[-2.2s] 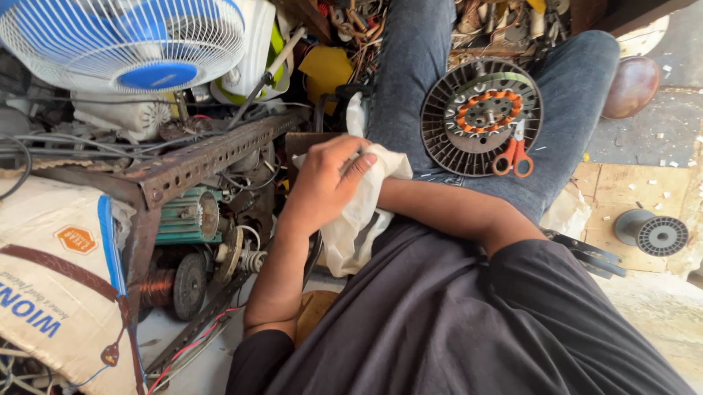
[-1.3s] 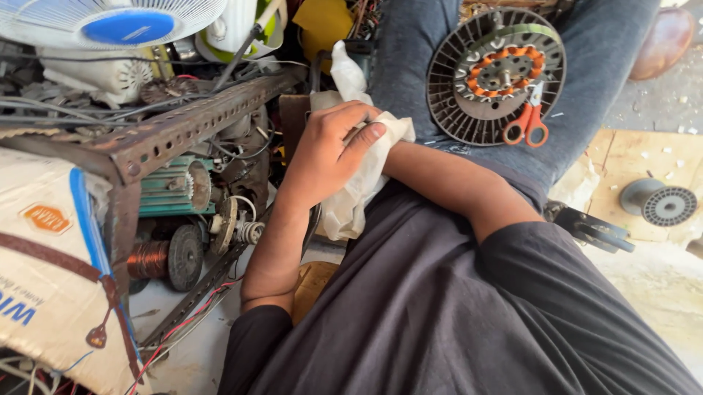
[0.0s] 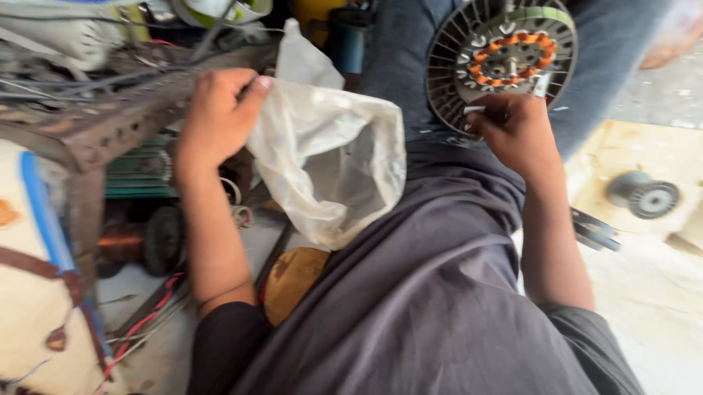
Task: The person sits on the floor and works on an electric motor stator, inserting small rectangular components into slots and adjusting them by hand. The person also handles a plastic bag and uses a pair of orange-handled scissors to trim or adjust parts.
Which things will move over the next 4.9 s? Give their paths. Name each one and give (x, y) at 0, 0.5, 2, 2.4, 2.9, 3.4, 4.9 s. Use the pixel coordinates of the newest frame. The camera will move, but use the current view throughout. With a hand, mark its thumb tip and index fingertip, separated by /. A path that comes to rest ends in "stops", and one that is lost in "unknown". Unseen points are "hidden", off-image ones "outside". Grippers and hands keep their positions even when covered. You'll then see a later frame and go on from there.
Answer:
translucent white plastic bag: (330, 159) (342, 146) (346, 124) (339, 171) (341, 168) (367, 174) (325, 183)
small white insulation piece: (473, 111) (472, 138) stops
small white insulation piece: hidden (538, 132) (500, 125) stops
left hand: (264, 79)/(252, 93) (302, 100)/(304, 88) (285, 98)/(293, 37) (274, 152)/(305, 127) (279, 160)/(311, 133) (246, 176)/(277, 126) (302, 180)/(311, 151)
right hand: (470, 118)/(466, 109) (515, 125)/(516, 119) (419, 146)/(403, 124) (310, 143)/(282, 135) (301, 144)/(281, 136) (351, 143)/(328, 136) (504, 130)/(502, 119)

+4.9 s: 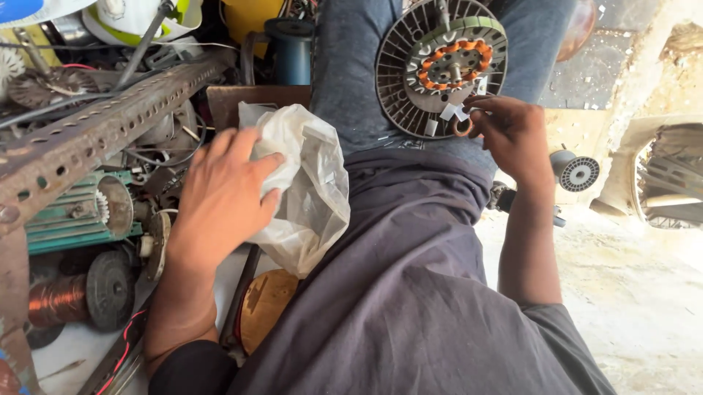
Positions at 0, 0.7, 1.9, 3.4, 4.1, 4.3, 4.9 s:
translucent white plastic bag: (302, 187) (298, 151) stops
motor stator with copper coils: (453, 61) (453, 61) (476, 36) hidden (454, 36) (463, 35) (481, 54)
small white insulation piece: (461, 114) (488, 117) hidden hidden hidden hidden (473, 134)
small white insulation piece: hidden (447, 159) (481, 64) hidden hidden hidden hidden
left hand: (283, 189)/(289, 159) (448, 159)/(441, 152) (448, 57)/(444, 28) (486, 56)/(482, 16) (446, 77)/(434, 34) (433, 83)/(430, 55) (461, 129)/(466, 151)
right hand: (471, 116)/(469, 106) (452, 170)/(457, 157) (471, 73)/(488, 67) (504, 86)/(511, 79) (471, 108)/(473, 90) (472, 100)/(479, 87) (469, 139)/(484, 138)

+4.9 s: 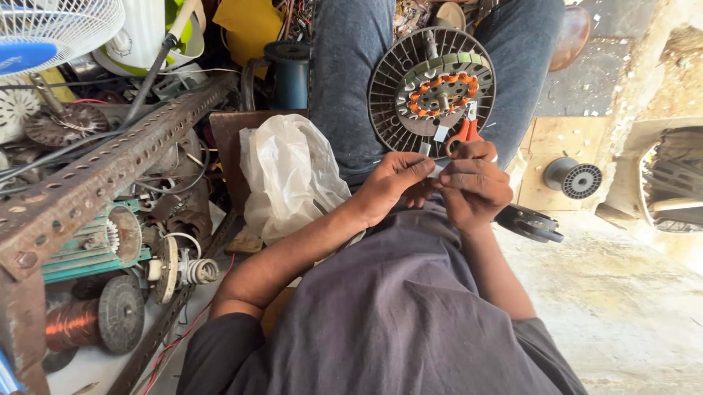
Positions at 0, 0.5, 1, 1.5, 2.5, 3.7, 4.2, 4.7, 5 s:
motor stator with copper coils: (442, 90) (442, 90) (442, 90) (454, 88) (434, 86) (424, 127) (420, 127) (420, 129) (424, 139)
small white insulation piece: (440, 133) (440, 133) (440, 133) hidden hidden (421, 168) (424, 166) (426, 163) (428, 161)
small white insulation piece: (436, 171) (442, 161) (431, 155) (460, 79) hidden hidden hidden hidden hidden
left hand: (429, 163)/(435, 182) (437, 165)/(437, 155) (426, 157)/(423, 158) (452, 51)/(457, 16) (435, 75)/(425, 38) (415, 112)/(401, 76) (411, 116)/(397, 80) (405, 112)/(388, 76) (412, 123)/(390, 87)
right hand: (434, 175)/(447, 175) (445, 170)/(450, 169) (437, 160)/(443, 161) (456, 83)/(472, 80) (447, 69)/(467, 42) (415, 180)/(424, 164) (423, 175)/(430, 165) (444, 166)/(451, 153) (442, 165)/(441, 158)

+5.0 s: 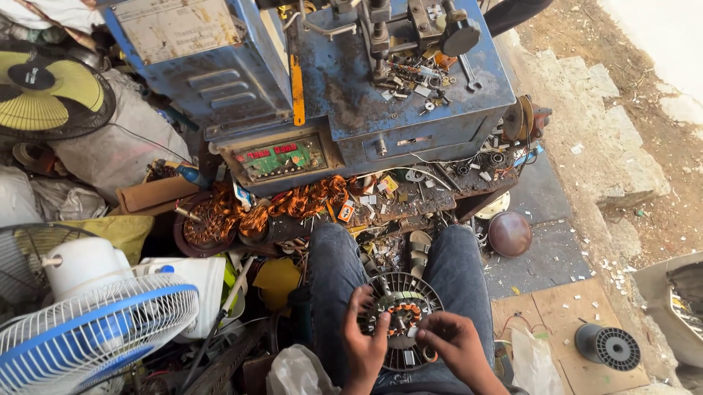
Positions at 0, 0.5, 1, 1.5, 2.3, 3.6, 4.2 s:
motor stator with copper coils: (400, 317) (395, 290) (395, 290) (396, 273) (400, 281) stops
small white insulation piece: (409, 358) (409, 358) (409, 358) (409, 358) hidden (413, 320) (416, 323)
small white insulation piece: (413, 331) (411, 322) (404, 320) hidden hidden hidden hidden
left hand: (383, 312)/(361, 292) (405, 331)/(401, 323) (397, 327)/(394, 327) (378, 271)/(379, 259) (390, 279)/(382, 258) (370, 290)/(350, 275) (398, 316)/(402, 313)
right hand: (423, 333)/(421, 327) (417, 329)/(417, 322) (403, 323)/(407, 326) (397, 277)/(405, 275) (398, 280)/(409, 271) (405, 315)/(404, 306) (408, 310)/(407, 313)

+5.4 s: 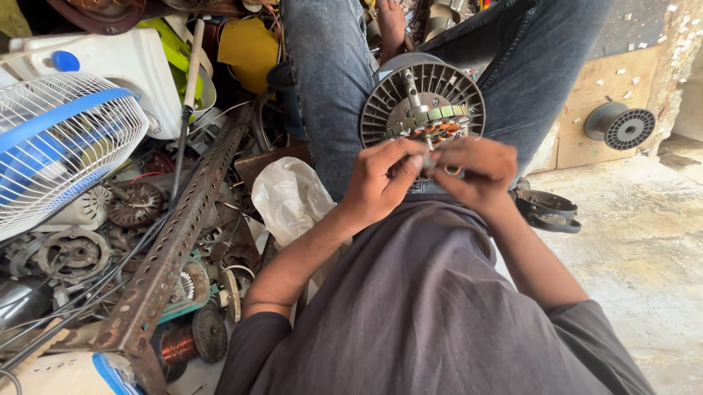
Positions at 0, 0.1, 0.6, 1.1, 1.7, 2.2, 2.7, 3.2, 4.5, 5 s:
motor stator with copper coils: (428, 124) (431, 124) (432, 124) (424, 135) (403, 153) (404, 152) (402, 164) (407, 172) stops
small white insulation piece: (426, 160) (434, 136) hidden hidden hidden hidden hidden hidden hidden hidden
small white insulation piece: hidden hidden hidden hidden hidden hidden hidden (437, 117) hidden (396, 217)
left hand: (415, 159)/(418, 156) (409, 141)/(414, 125) (413, 129)/(415, 90) (414, 133)/(400, 92) (401, 152)/(379, 114) (395, 152)/(374, 115) (393, 161)/(370, 119) (391, 177)/(392, 180) (379, 214)/(380, 212) (395, 220)/(389, 218)
right hand: (428, 167)/(435, 156) (433, 143)/(444, 134) (419, 136)/(436, 125) (425, 129)/(443, 113) outside outside outside (460, 116)/(453, 124) (392, 222)/(394, 221) (405, 215)/(406, 218)

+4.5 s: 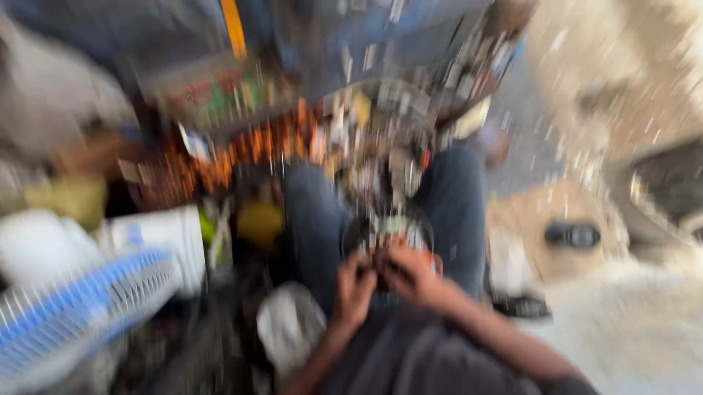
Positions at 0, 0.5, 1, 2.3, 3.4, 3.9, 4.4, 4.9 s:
motor stator with copper coils: (393, 236) (393, 236) (393, 236) (390, 227) (394, 225) (394, 225) (392, 216) (388, 218)
small white insulation piece: hidden (388, 266) (388, 265) hidden (402, 261) (394, 265) hidden hidden
left hand: (375, 271)/(376, 269) (386, 267)/(381, 267) (389, 264)/(386, 269) (376, 230)/(377, 212) (399, 261)/(397, 256) (392, 262)/(388, 265) (374, 217)/(380, 202) (383, 224)/(374, 200)
right hand: (385, 271)/(386, 269) (395, 265)/(396, 267) (393, 268)/(393, 261) (390, 233)/(398, 229) (410, 260)/(411, 263) (398, 270)/(393, 257) (389, 222)/(398, 220) (392, 224)/(395, 214)

